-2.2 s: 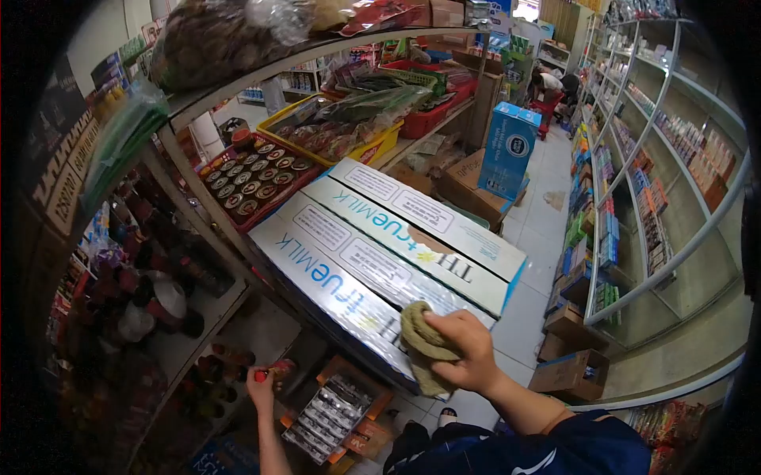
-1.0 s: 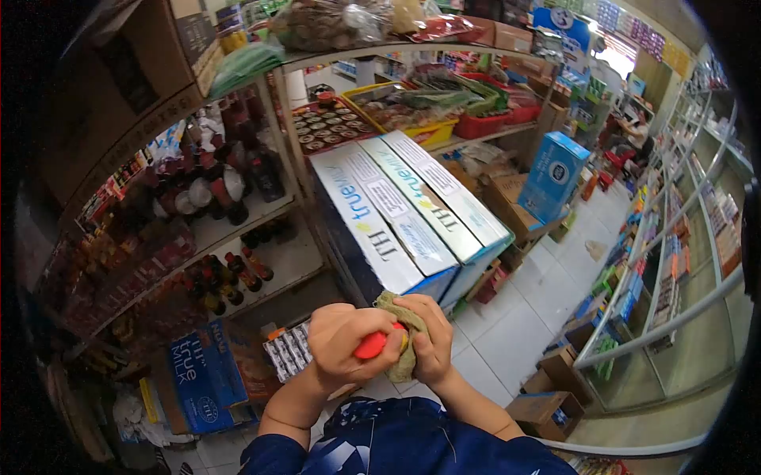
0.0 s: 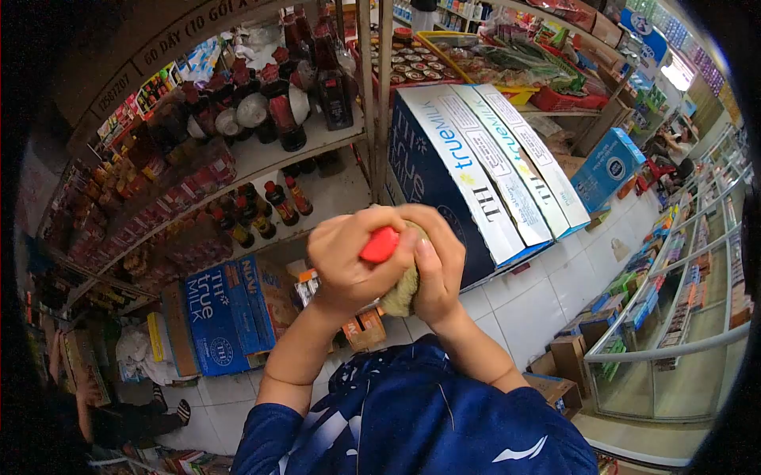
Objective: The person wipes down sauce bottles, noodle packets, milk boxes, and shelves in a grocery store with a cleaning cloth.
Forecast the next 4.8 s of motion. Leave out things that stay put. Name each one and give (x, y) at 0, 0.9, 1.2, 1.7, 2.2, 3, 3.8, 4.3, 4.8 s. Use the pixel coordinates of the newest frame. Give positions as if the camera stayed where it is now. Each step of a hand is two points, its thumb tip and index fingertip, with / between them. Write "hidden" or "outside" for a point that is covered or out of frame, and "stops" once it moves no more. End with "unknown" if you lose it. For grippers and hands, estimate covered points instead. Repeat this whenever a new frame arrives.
olive green cleaning cloth: (402, 283) (483, 220) (457, 229) (442, 235) (469, 194) (505, 191) (447, 229) (461, 222) (435, 295)
red-labelled sauce bottle with red cap: (388, 252) (398, 226) (379, 237) (353, 218) (462, 243) (440, 268) (454, 261) (456, 227) (442, 309)
left hand: (403, 231)/(395, 224) (324, 217)/(344, 183) (361, 238)/(367, 206) (395, 240)/(364, 219) (450, 269)/(449, 238) (439, 313)/(431, 274) (427, 312)/(465, 273) (460, 278)/(434, 242) (463, 276)/(443, 256)
right hand: (414, 237)/(396, 218) (481, 232)/(481, 199) (462, 220)/(444, 209) (440, 232)/(432, 212) (488, 185)/(450, 151) (498, 184)/(488, 168) (505, 190)/(443, 202) (447, 236)/(444, 212) (425, 320)/(403, 286)

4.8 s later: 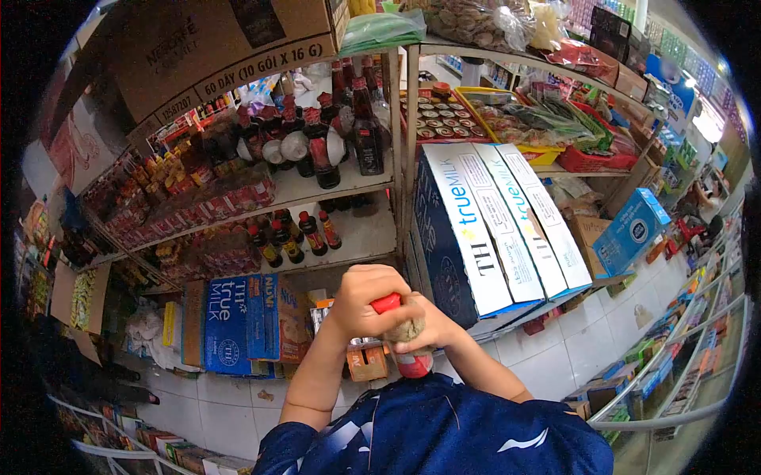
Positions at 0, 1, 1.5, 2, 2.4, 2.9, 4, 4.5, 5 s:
olive green cleaning cloth: (405, 328) (400, 301) (339, 353) (357, 330) (385, 339) (401, 345) (400, 345) (396, 338) (390, 320)
red-labelled sauce bottle with red cap: (404, 338) (335, 314) (325, 353) (298, 292) (344, 293) (353, 237) (360, 221) stops
red-labelled sauce bottle with red cap: (329, 229) (329, 229) (329, 229) (329, 229) (329, 229) (329, 229) (334, 231) (335, 240) (333, 289)
left hand: (420, 311)/(409, 293) (282, 306)/(289, 319) (311, 326)/(302, 324) (276, 270)/(269, 275) (341, 269)/(329, 272) (357, 230)/(348, 227) (337, 220)/(334, 208) (339, 242)/(334, 239) (321, 275)/(314, 264)
right hand: (391, 346)/(382, 316) (403, 285)/(389, 284) (311, 323)/(302, 329) (352, 294)/(328, 315) (382, 324)/(374, 328) (401, 333)/(396, 336) (408, 333)/(401, 336) (396, 327)/(398, 327) (390, 331)/(394, 320)

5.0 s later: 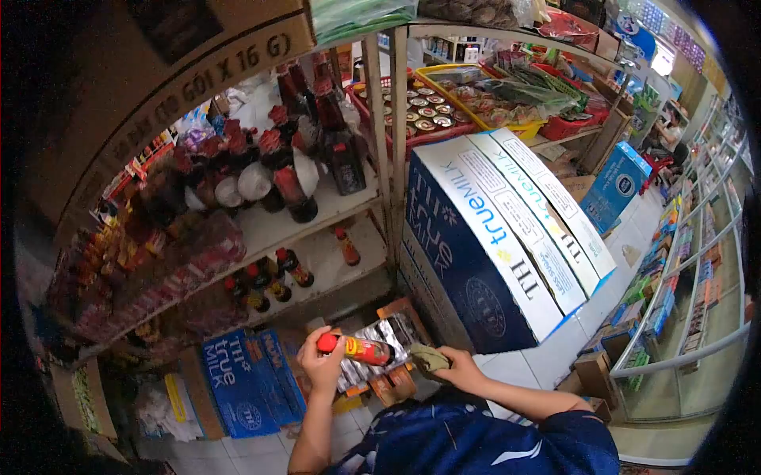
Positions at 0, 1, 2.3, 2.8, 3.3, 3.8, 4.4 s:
olive green cleaning cloth: (429, 359) (403, 408) (323, 382) (399, 351) (355, 357) (359, 367) (378, 366)
red-labelled sauce bottle with red cap: (359, 349) (411, 335) (412, 329) (446, 352) (433, 356) (429, 349) (439, 348)
left hand: (341, 339)/(328, 330) (396, 335)/(359, 297) (301, 361)/(293, 347) (404, 335)/(387, 310) (328, 315)/(347, 312) (341, 318)/(342, 338) (407, 340)/(402, 323)
right hand: (433, 372)/(433, 358) (405, 353)/(381, 320) (393, 339)/(387, 312) (413, 366)/(382, 344) (428, 377)/(399, 365) (415, 366)/(400, 346) (414, 363)/(401, 346)

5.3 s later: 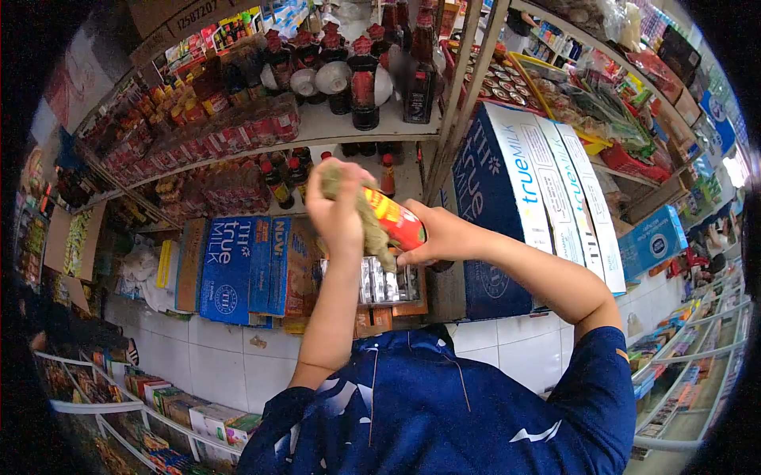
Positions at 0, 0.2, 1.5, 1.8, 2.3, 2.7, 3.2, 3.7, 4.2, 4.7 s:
olive green cleaning cloth: (360, 216) (343, 219) (393, 250) (310, 203) (322, 203) (390, 239) (422, 235) (416, 283) (356, 245) (411, 277)
red-labelled sauce bottle with red cap: (392, 218) (380, 215) (357, 167) (350, 196) (350, 189) (360, 159) (463, 201) (459, 247) (426, 216) (452, 238)
left hand: (356, 168)/(351, 165) (284, 172)/(319, 160) (351, 195)/(381, 168) (260, 144)/(293, 132) (269, 148)/(305, 130) (369, 176)/(375, 162) (459, 245)/(430, 203) (374, 209)/(439, 215) (310, 205)/(360, 207) (412, 206)/(431, 218)
right hand: (400, 259)/(404, 226) (395, 262)/(398, 231) (398, 239)/(412, 179) (398, 258)/(401, 201) (398, 257)/(400, 196) (400, 230)/(407, 182) (462, 165)/(461, 166) (481, 275)/(460, 237) (487, 184)/(462, 172) (473, 179)/(448, 194)

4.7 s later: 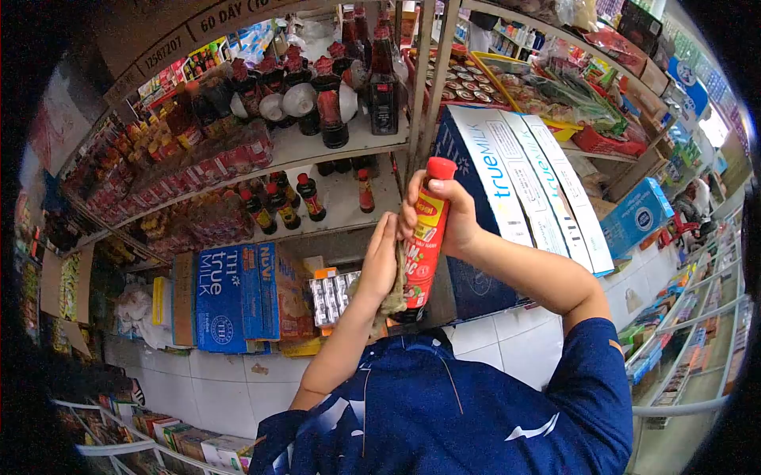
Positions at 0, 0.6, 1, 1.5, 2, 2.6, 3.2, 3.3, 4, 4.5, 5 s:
olive green cleaning cloth: (392, 285) (415, 272) (414, 279) (421, 236) (427, 234) (451, 261) (385, 280) (392, 287) (413, 302) (311, 316) (274, 393)
red-labelled sauce bottle with red cap: (423, 241) (429, 240) (435, 216) (434, 226) (435, 229) (440, 230) (413, 237) (422, 234) (401, 255) (347, 221) (347, 199)
left hand: (384, 216)/(404, 225) (400, 211)/(425, 207) (397, 215)/(426, 214) (401, 179)/(419, 169) (424, 204)/(428, 182) (411, 240)/(422, 231) (387, 232)/(406, 229) (398, 239)/(414, 237) (383, 267)/(399, 261) (287, 298)/(300, 301) (264, 396)/(262, 392)
right hand: (436, 182)/(415, 200) (418, 198)/(409, 194) (426, 171)/(425, 171) (420, 177)/(424, 173) (420, 176)/(426, 158) (421, 161)/(422, 148) (404, 186)/(405, 173) (410, 183)/(413, 166) (395, 255)/(395, 218) (337, 208)/(343, 184) (342, 195)/(334, 182)

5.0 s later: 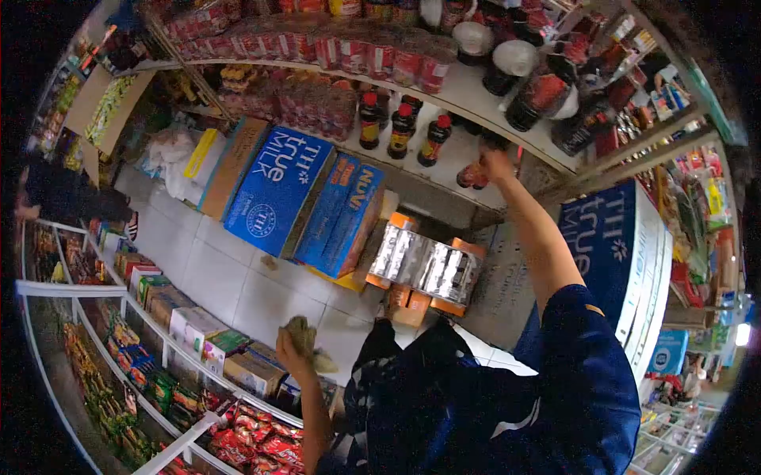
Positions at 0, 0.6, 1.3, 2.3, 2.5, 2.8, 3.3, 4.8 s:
olive green cleaning cloth: (306, 341) (323, 363) (338, 374) (368, 276) (420, 263) (494, 305) (535, 334) (610, 361)
red-labelled sauce bottle with red cap: (478, 173) (463, 167) stops
dark soy sauce bottle with yellow and red label: (434, 140) (434, 140) (429, 150) (448, 249) (462, 289) (489, 324) (495, 281) (517, 347)
left hand: (293, 340)/(290, 332) (306, 358)/(296, 353) (321, 372)/(312, 368) (373, 284)/(365, 269) (431, 311)/(424, 272) (482, 358)/(489, 318) (512, 324)/(527, 292) (529, 391)/(534, 360)
right hand: (479, 168)/(478, 149) (471, 158)/(470, 149) (426, 146)/(432, 130) (469, 254)/(472, 238) (489, 300)/(492, 283) (544, 334)/(539, 323) (545, 330)/(537, 326) (582, 335)/(591, 330)

